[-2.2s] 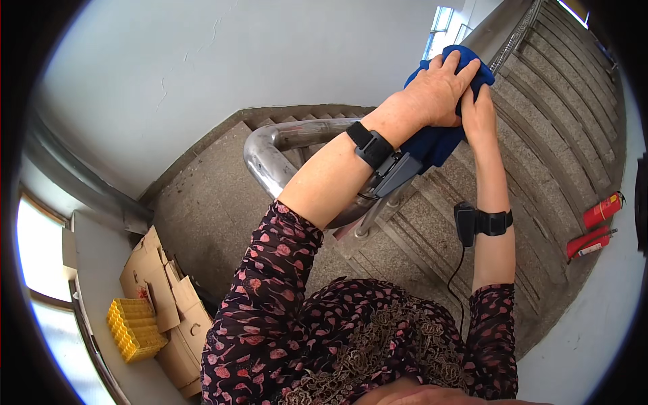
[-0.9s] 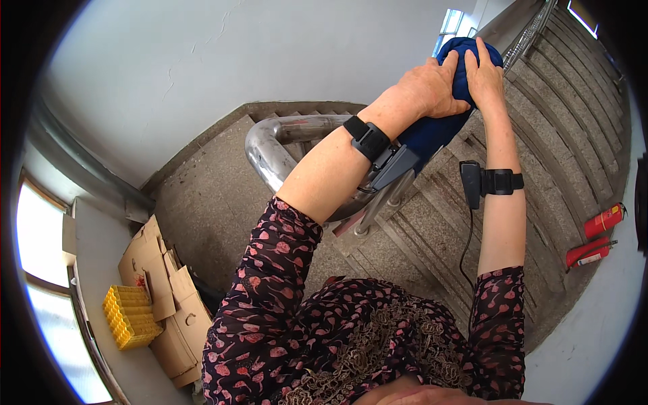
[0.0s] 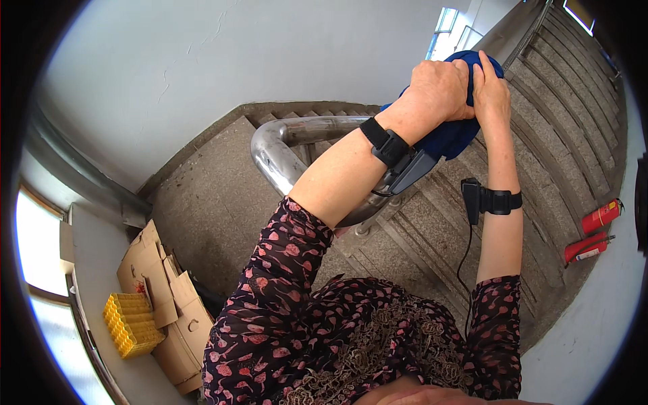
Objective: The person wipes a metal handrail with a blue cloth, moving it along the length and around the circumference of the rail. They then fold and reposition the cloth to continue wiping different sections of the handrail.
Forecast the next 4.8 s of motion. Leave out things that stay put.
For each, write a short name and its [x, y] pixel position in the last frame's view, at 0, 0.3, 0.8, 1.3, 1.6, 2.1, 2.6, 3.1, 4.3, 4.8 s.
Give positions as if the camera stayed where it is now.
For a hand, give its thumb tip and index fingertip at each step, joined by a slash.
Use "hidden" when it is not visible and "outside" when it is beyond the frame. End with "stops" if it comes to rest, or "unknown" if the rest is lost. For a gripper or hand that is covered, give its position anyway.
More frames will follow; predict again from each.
blue cloth: [456, 106] [453, 109] [450, 108] [456, 100] [461, 94] [465, 90] [461, 88] [448, 86] [468, 78] [471, 89]
left hand: [473, 112]/[449, 78] [471, 113]/[452, 82] [468, 114]/[461, 64] [462, 120]/[456, 59] [472, 113]/[453, 58] [483, 89]/[459, 48] [483, 78]/[447, 43] [465, 74]/[435, 39] [479, 92]/[453, 52] [476, 116]/[454, 64]
right hand: [475, 65]/[481, 53] [473, 69]/[480, 55] [475, 77]/[485, 64] [472, 69]/[482, 53] [471, 51]/[482, 40] [463, 36]/[476, 30] [462, 31]/[473, 21] [461, 30]/[471, 26] [477, 50]/[481, 35] [481, 83]/[479, 64]

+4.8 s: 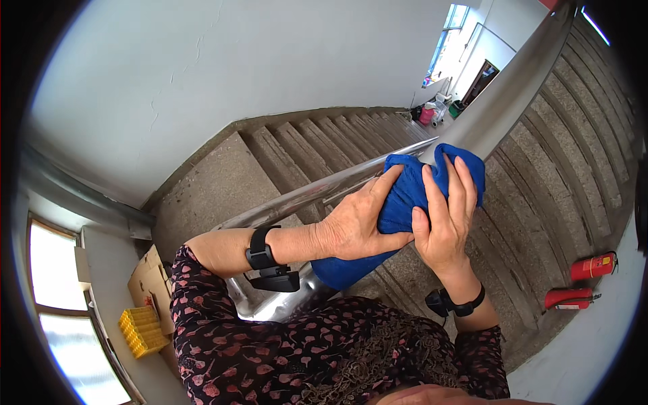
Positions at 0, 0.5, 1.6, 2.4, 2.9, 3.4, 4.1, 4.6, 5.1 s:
blue cloth: [403, 208] [424, 169] [461, 132] [460, 159] [440, 186] [432, 193] [427, 197] [432, 193] [452, 166]
left hand: [405, 237]/[395, 162] [429, 181]/[417, 108] [484, 144]/[468, 80] [470, 179]/[484, 110] [444, 208]/[449, 132] [436, 210]/[433, 135] [439, 208]/[433, 135] [443, 205]/[441, 138] [477, 147]/[456, 124]
right hand: [415, 205]/[426, 168] [440, 153]/[455, 119] [492, 123]/[467, 112] [491, 175]/[458, 147] [476, 205]/[459, 171] [455, 210]/[465, 176] [456, 201]/[463, 172] [466, 204]/[481, 170] [485, 142]/[505, 112]

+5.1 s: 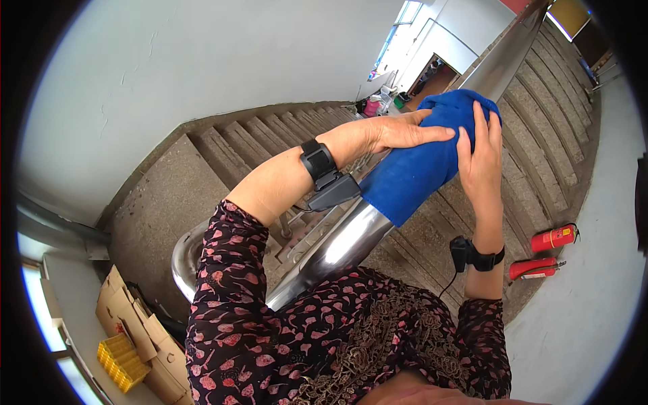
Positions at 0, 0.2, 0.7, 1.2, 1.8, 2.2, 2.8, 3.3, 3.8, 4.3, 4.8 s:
blue cloth: [427, 154] [437, 139] [448, 123] [453, 121] [453, 118] [452, 120] [456, 121] [458, 123] [455, 127] [451, 133] [447, 136]
left hand: [455, 136]/[425, 116] [461, 116]/[436, 112] [474, 110]/[454, 82] [486, 129]/[464, 96] [479, 138]/[457, 96] [474, 135]/[447, 102] [469, 137]/[450, 99] [466, 137]/[458, 104] [464, 147]/[456, 102] [461, 152]/[453, 94] [461, 153]/[440, 92]
right hand: [459, 132]/[476, 105] [467, 104]/[491, 87] [463, 81]/[493, 75] [464, 79]/[499, 71] [464, 80]/[498, 74] [465, 81]/[497, 75] [468, 84]/[500, 81] [475, 91]/[498, 89] [481, 100]/[498, 98] [483, 110]/[493, 106] [489, 125]/[470, 115]

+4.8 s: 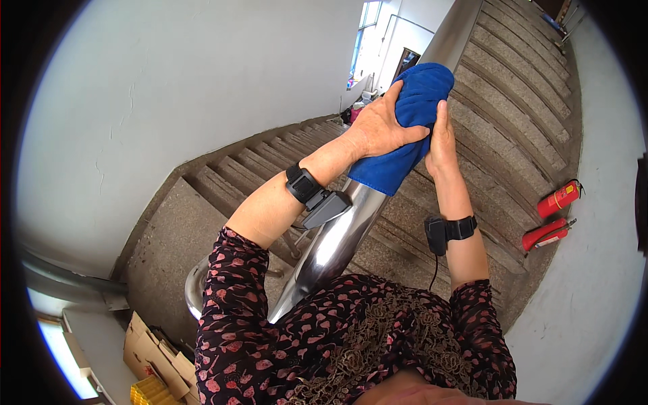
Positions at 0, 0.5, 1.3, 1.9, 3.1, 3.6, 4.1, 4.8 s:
blue cloth: [408, 124] [396, 144] [391, 150] [390, 155] [385, 163] [378, 173] [372, 169] [372, 164]
left hand: [423, 135]/[391, 82] [413, 157]/[383, 104] [405, 163]/[377, 111] [405, 162]/[372, 114] [397, 163]/[369, 129] [377, 153]/[382, 148] [363, 133]/[383, 153] [371, 152]/[372, 155]

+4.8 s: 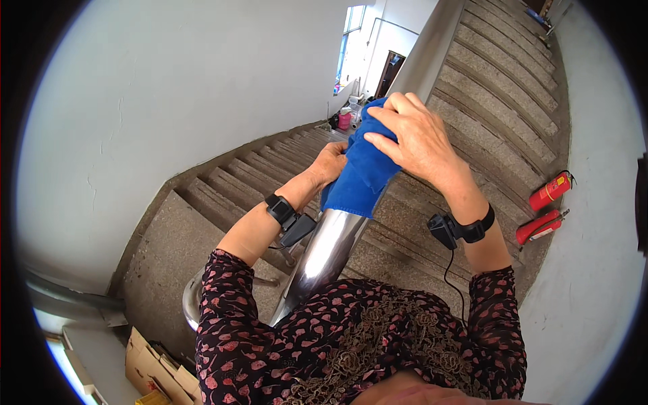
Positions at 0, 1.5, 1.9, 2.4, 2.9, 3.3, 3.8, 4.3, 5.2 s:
blue cloth: [362, 164] [334, 149] [342, 139] [399, 157] [370, 190] [390, 162] [390, 167] [413, 123] [395, 126]
left hand: [361, 153]/[362, 156] [353, 144]/[356, 139] [363, 132]/[364, 123] [363, 134]/[368, 131] [350, 173]/[355, 167] [365, 132]/[369, 127] [366, 140]/[370, 138] [351, 107]/[362, 102] [391, 116]/[383, 68]
right hand: [372, 136]/[378, 115] [378, 146]/[368, 147] [371, 139]/[366, 142] [412, 138]/[401, 136] [366, 184]/[371, 164] [398, 143]/[393, 133] [397, 142]/[392, 136] [384, 142]/[400, 104] [386, 104]/[393, 74]

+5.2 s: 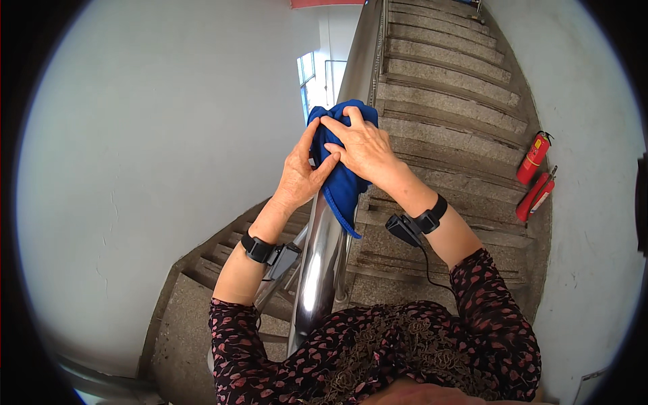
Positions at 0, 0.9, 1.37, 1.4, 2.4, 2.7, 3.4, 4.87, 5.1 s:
blue cloth: [342, 162] [338, 135] [349, 127] [350, 126] [347, 161] [345, 163] [338, 148] [340, 126] [345, 112]
left hand: [335, 155]/[316, 119] [332, 127]/[317, 110] [347, 129]/[327, 120] [347, 129]/[326, 120] [353, 185]/[323, 141] [352, 193]/[329, 147] [354, 164]/[328, 131] [349, 143]/[322, 113] [357, 124]/[321, 96]
right hand: [329, 147]/[327, 120] [334, 117]/[342, 88] [334, 111]/[364, 81] [334, 111]/[364, 82] [345, 154]/[373, 125] [346, 174]/[358, 140] [334, 139]/[336, 109] [327, 112]/[337, 81] [331, 97]/[349, 69]

